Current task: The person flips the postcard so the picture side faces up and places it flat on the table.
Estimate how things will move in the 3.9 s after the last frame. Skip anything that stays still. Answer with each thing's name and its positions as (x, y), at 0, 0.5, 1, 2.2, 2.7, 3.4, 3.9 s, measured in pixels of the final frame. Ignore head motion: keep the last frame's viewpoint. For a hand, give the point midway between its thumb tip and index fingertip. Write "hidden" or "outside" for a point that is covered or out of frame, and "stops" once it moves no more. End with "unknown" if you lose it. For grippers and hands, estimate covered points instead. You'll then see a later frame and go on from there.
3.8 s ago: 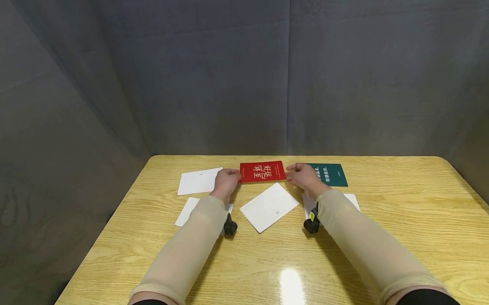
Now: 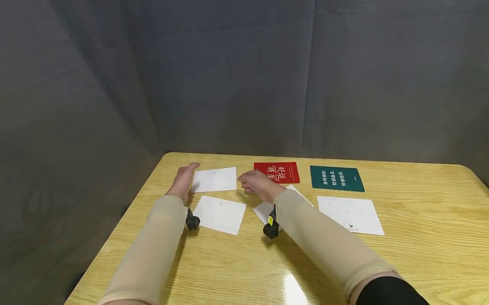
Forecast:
postcard with blue front and white back: (214, 180) (214, 180) (213, 180) (217, 177) (219, 178) (223, 178) (224, 177)
left hand: (198, 165) (197, 164) (198, 164) (198, 166) (200, 170) (203, 173) (206, 173)

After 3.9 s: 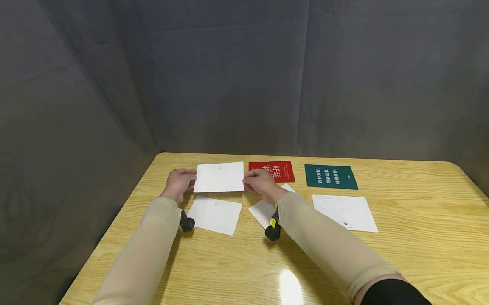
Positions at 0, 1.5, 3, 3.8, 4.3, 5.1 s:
left hand: (200, 173) (198, 169) (202, 174) (203, 175) (203, 177) (198, 188)
right hand: (244, 178) (246, 170) (245, 178) (244, 181) (243, 182) (245, 197)

